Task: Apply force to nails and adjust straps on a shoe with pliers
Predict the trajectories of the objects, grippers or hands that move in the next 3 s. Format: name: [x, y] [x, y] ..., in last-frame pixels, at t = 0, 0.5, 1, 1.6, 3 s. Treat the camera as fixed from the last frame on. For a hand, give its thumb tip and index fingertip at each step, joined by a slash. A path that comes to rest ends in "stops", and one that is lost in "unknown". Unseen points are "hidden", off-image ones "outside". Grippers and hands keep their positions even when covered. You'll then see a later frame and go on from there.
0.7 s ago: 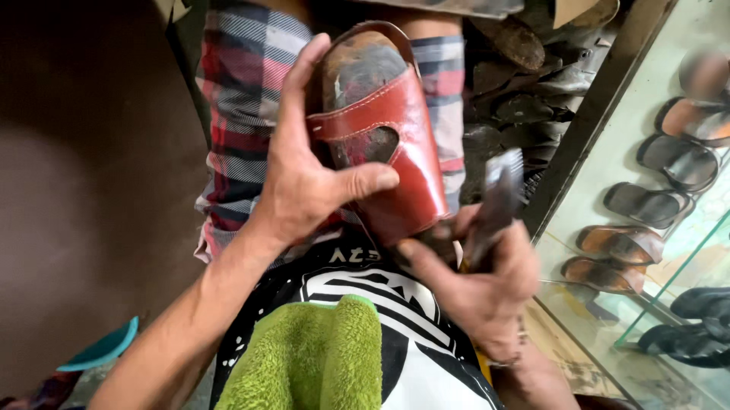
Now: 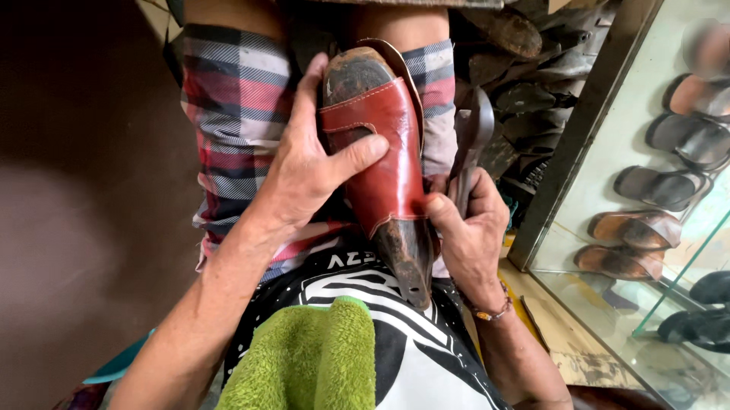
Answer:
red leather sandal on a shoe last: [376, 165] [386, 167] [389, 178] [393, 176] [422, 191]
metal pliers: [470, 148] [488, 119] [496, 129] [490, 171] [493, 170]
left hand: [375, 142]/[320, 62] [370, 184]/[321, 75] [374, 205]/[325, 108] [378, 193]/[356, 109] [412, 180]/[397, 136]
right hand: [429, 197]/[450, 202] [433, 180]/[476, 189] [443, 197]/[486, 198] [451, 227]/[486, 230] [451, 227]/[482, 221]

